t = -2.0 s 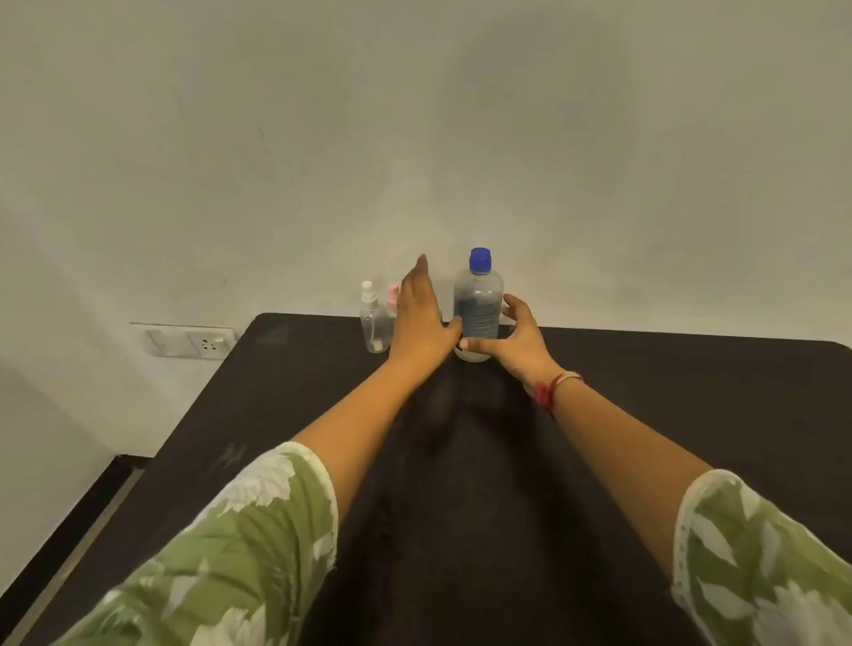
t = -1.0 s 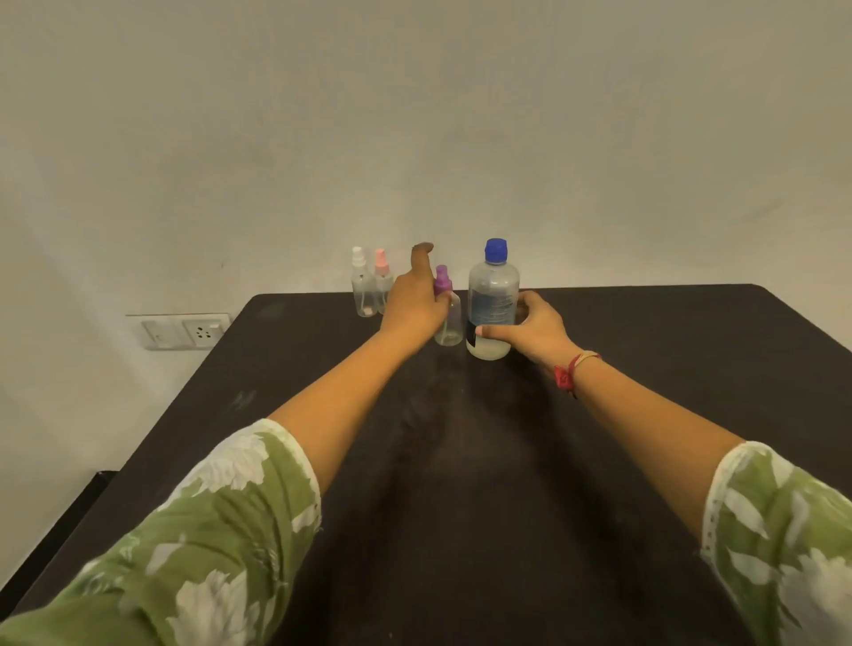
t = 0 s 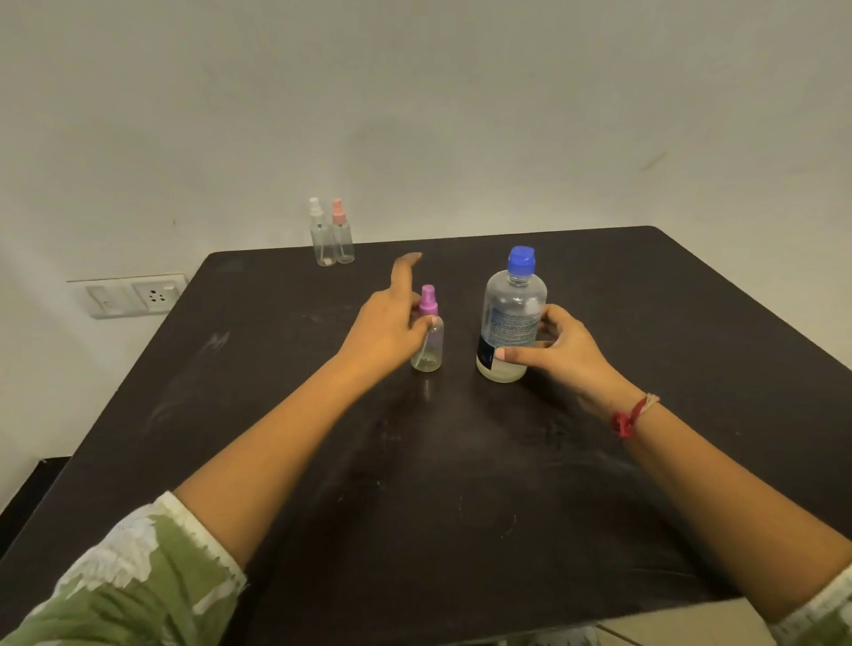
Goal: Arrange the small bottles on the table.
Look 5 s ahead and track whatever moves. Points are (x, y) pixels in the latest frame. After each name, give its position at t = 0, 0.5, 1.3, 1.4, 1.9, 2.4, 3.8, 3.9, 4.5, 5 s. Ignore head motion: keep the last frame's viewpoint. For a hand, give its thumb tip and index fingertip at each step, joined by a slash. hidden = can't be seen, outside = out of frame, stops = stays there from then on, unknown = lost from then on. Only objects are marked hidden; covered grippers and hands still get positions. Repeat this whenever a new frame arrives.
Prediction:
large clear bottle with blue label: (511, 322) (511, 323) (518, 336) (518, 335) (520, 335) (525, 336) (516, 333) stops
blue screw cap: (522, 260) (521, 262) (533, 276) (533, 277) (543, 284) (556, 289) (527, 269) stops
small wide yellowish clear bottle: (427, 345) (429, 347) (442, 366) stops
purple spray top: (427, 300) (428, 307) (444, 327) stops
small slim clear bottle: (342, 242) (342, 242) (342, 242) (342, 242) (342, 242) (344, 238) (396, 382) (396, 384) (409, 404) (409, 404)
pink spray top: (338, 210) (338, 210) (338, 210) (338, 210) (338, 210) (342, 208) (397, 334) stops
small clear bottle with white spray top: (321, 234) (321, 234) (321, 234) (321, 234) (321, 234) (326, 230) (368, 362) (368, 362) (319, 368) (323, 385)
left hand: (437, 318)/(420, 254) (443, 349)/(426, 316) (374, 293)/(341, 260) (349, 270)/(316, 247) (355, 241)/(297, 226) (357, 233)/(339, 231) (408, 382)/(393, 357) (408, 381)/(394, 357) (369, 395)/(350, 358) (415, 398)/(385, 347)
right hand: (496, 353)/(517, 316) (487, 365)/(508, 321) (492, 386)/(515, 334) (491, 386)/(512, 331) (491, 390)/(516, 322) (491, 392)/(521, 324) (490, 383)/(510, 328) stops

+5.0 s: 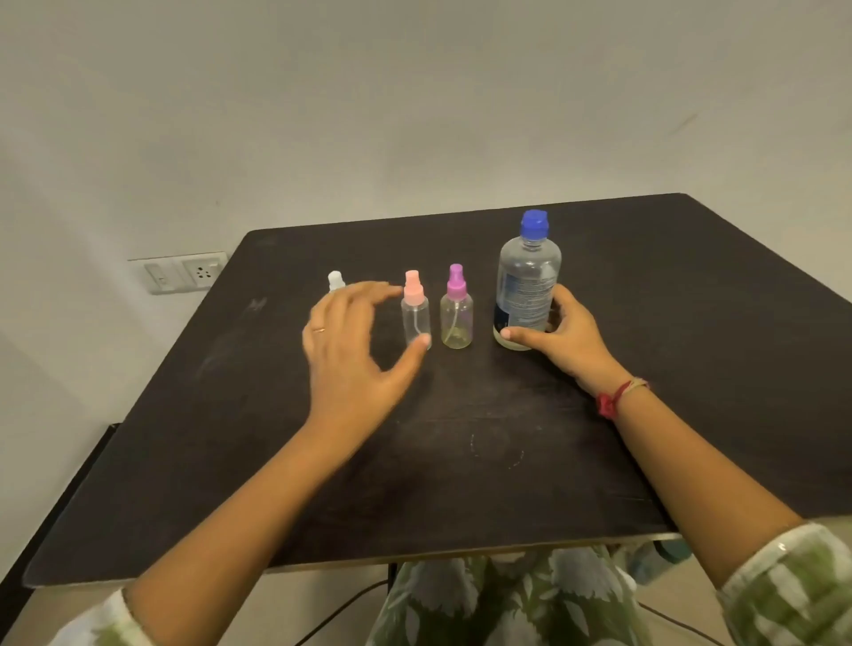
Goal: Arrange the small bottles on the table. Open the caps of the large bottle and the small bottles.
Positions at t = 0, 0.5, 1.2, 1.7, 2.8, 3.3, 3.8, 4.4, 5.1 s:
large clear bottle with blue label: (527, 288) (528, 289) (539, 313) (540, 318) (540, 320) (542, 321) (540, 322) (556, 349) (540, 351)
blue screw cap: (534, 224) (535, 224) (547, 246) (550, 248) (551, 251) (551, 251) (551, 253) (555, 276) (546, 281)
small wide yellowish clear bottle: (457, 321) (457, 319) (455, 367) (452, 370) (458, 373) (429, 381) (419, 381) stops
purple spray top: (457, 280) (455, 294) (453, 317) (443, 323) (457, 333) (427, 329) (415, 339) stops
left hand: (425, 333)/(399, 289) (470, 265)/(432, 279) (477, 319)/(434, 317) (480, 329)/(450, 295) (479, 324)/(466, 292) (473, 348)/(436, 283) (455, 361)/(386, 281) (597, 300)/(550, 253) (582, 347)/(532, 293)
right hand: (502, 333)/(525, 289) (503, 333)/(524, 288) (511, 365)/(535, 314) (510, 371)/(535, 315) (510, 371)/(533, 314) (509, 371)/(536, 314) (508, 372)/(536, 313) (511, 401)/(523, 339) (608, 322)/(589, 303)

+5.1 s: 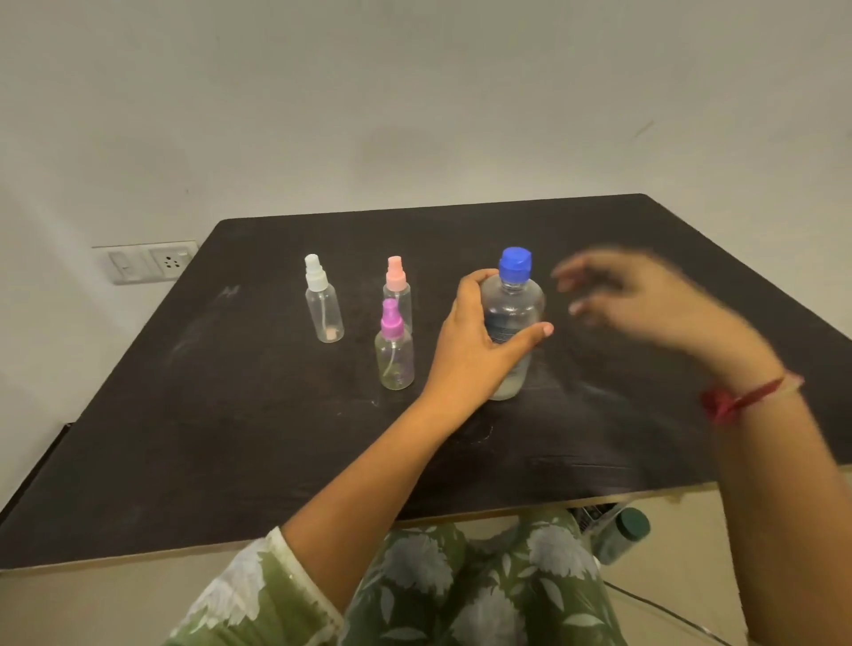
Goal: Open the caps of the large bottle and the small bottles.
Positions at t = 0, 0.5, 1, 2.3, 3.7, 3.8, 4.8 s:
large clear bottle with blue label: (510, 330) (511, 334) (512, 334) (510, 333) (511, 333) (510, 334) (526, 318)
blue screw cap: (515, 264) (514, 260) (515, 257) (517, 263) (519, 264) (522, 261) (590, 332)
left hand: (548, 326)/(503, 276) (549, 327)/(504, 277) (549, 327)/(503, 275) (548, 326)/(503, 272) (548, 326)/(504, 273) (549, 327)/(504, 273) (569, 309)/(522, 261)
right hand: (572, 303)/(554, 285) (499, 275)/(510, 257) (489, 272)/(516, 253) (518, 285)/(478, 266) (526, 273)/(495, 278) (531, 276)/(498, 273) (587, 339)/(596, 301)

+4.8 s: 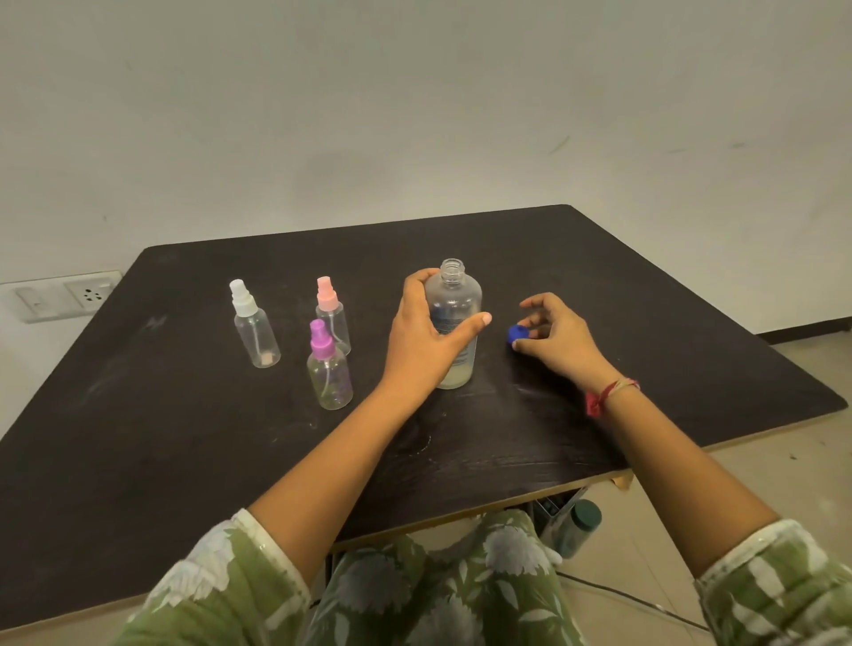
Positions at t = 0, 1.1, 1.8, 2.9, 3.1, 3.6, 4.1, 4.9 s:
large clear bottle with blue label: (453, 328) (427, 326) stops
purple spray top: (321, 338) (315, 337) (321, 332) (318, 334) (317, 332) (315, 333) (320, 304) (388, 328)
left hand: (488, 316)/(443, 273) (354, 379)/(295, 329) (346, 370)/(332, 346) (341, 375)/(333, 347) (341, 373)/(334, 344) (334, 374)/(332, 347) (351, 371)/(333, 344) (352, 369)/(328, 340)
right hand: (514, 343)/(520, 306) (305, 339)/(322, 326) (289, 362)/(305, 330) (309, 353)/(315, 313) (292, 355)/(309, 294) (305, 358)/(305, 287) (308, 322)/(322, 301) (383, 334)/(380, 311)

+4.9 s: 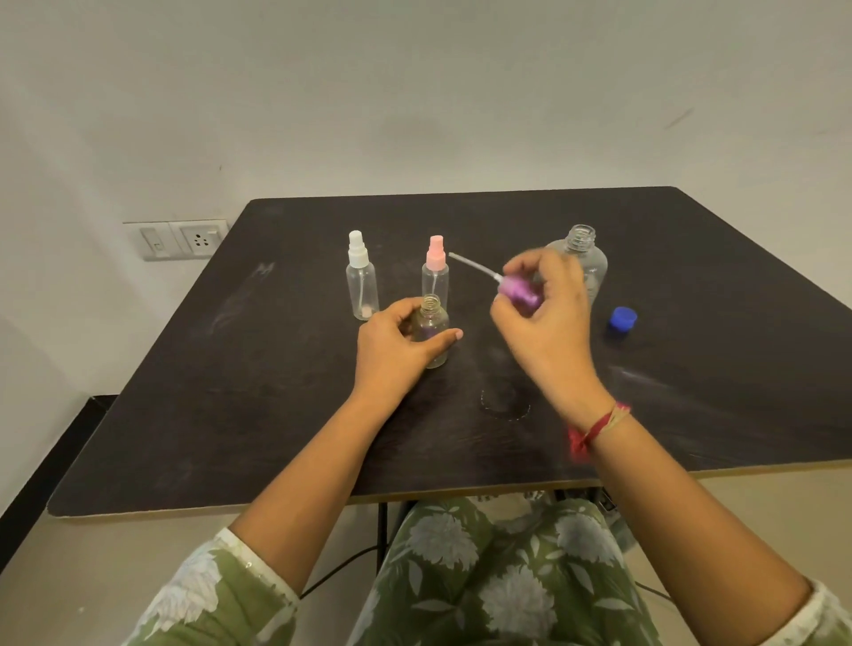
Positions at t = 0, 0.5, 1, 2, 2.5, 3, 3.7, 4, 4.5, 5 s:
small wide yellowish clear bottle: (431, 334) (425, 333) (423, 333) (412, 347) stops
purple spray top: (518, 290) (494, 356) (496, 358) stops
small slim clear bottle: (435, 284) (435, 284) (435, 284) (410, 230) (348, 338) (338, 351) (339, 354) (341, 359) (345, 348) (349, 348)
pink spray top: (435, 252) (435, 252) (435, 252) (439, 183) (345, 290) (330, 307) (327, 304) (328, 312) (345, 272) (406, 272)
left hand: (460, 331)/(436, 300) (456, 331)/(427, 297) (454, 323)/(399, 273) (371, 276)/(373, 261) (374, 344)/(342, 322) (359, 345)/(344, 317) (350, 349)/(346, 333) (348, 357)/(347, 334) (365, 347)/(349, 328) (368, 347)/(352, 323)
right hand: (503, 298)/(505, 274) (488, 348)/(497, 345) (456, 312)/(460, 276) (431, 185)/(437, 184) (316, 306)/(353, 299) (349, 312)/(307, 254) (306, 317)/(329, 283) (322, 334)/(295, 281) (337, 280)/(333, 270) (383, 276)/(396, 272)

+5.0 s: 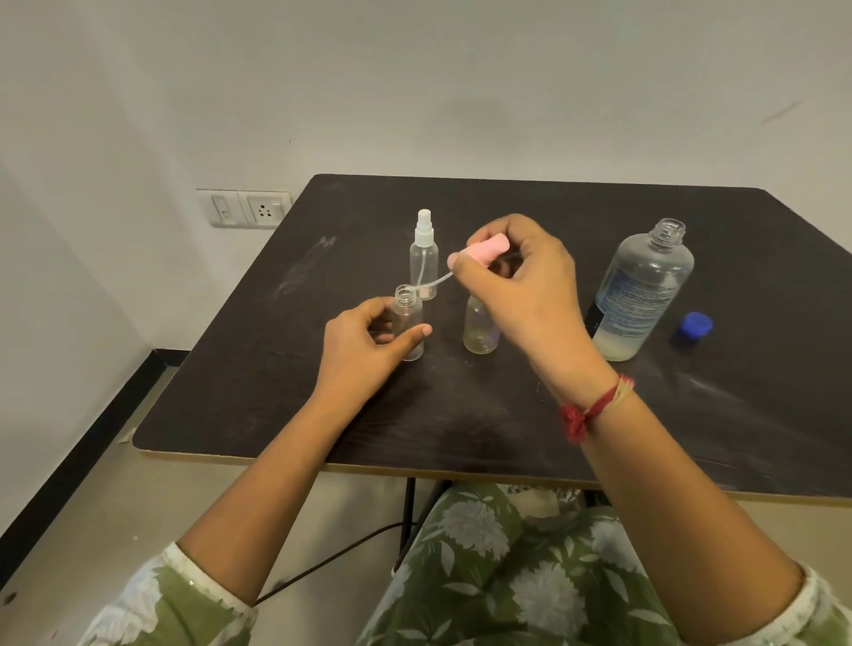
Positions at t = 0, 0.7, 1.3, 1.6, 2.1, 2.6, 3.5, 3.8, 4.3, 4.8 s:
pink spray top: (482, 252) (442, 318) (416, 361) stops
small clear bottle with white spray top: (423, 258) (423, 258) (423, 258) (414, 257) (404, 230) (295, 272) (278, 291) (286, 302) (294, 306) (293, 308)
left hand: (427, 325)/(413, 301) (422, 321)/(401, 301) (399, 297)/(377, 268) (366, 272)/(364, 267) (358, 258)/(355, 252) (347, 280)/(306, 269) (326, 299)/(311, 280) (333, 307)/(317, 284) (341, 311)/(322, 290) (341, 316)/(325, 294)
right hand: (457, 255)/(470, 251) (441, 350)/(436, 326) (431, 223)/(445, 208) (401, 249)/(419, 204) (418, 208)/(420, 192) (289, 250)/(318, 234) (266, 272)/(270, 222) (310, 271)/(294, 256) (319, 271)/(301, 259) (306, 304)/(284, 255)

